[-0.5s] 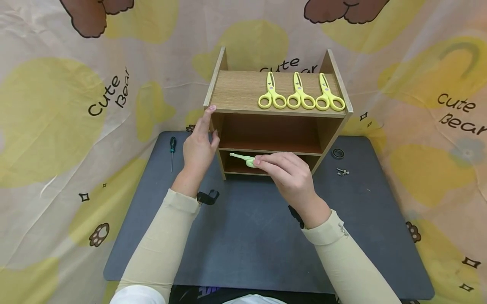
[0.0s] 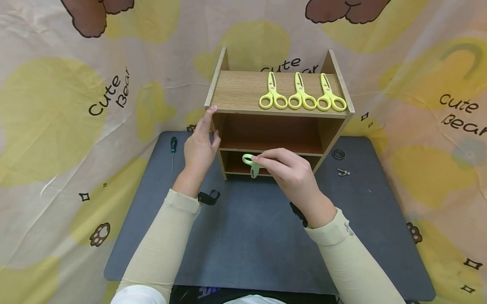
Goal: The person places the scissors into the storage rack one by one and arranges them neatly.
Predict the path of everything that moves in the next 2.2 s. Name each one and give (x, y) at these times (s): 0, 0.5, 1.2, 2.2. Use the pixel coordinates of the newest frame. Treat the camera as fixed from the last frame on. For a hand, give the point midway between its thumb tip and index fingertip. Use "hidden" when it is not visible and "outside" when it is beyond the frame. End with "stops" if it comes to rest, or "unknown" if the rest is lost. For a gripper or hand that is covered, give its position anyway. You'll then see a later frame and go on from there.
light green scissors: (253, 165) (246, 160) (246, 132) (236, 98)
right hand: (254, 163) (247, 164) (248, 145) (231, 107)

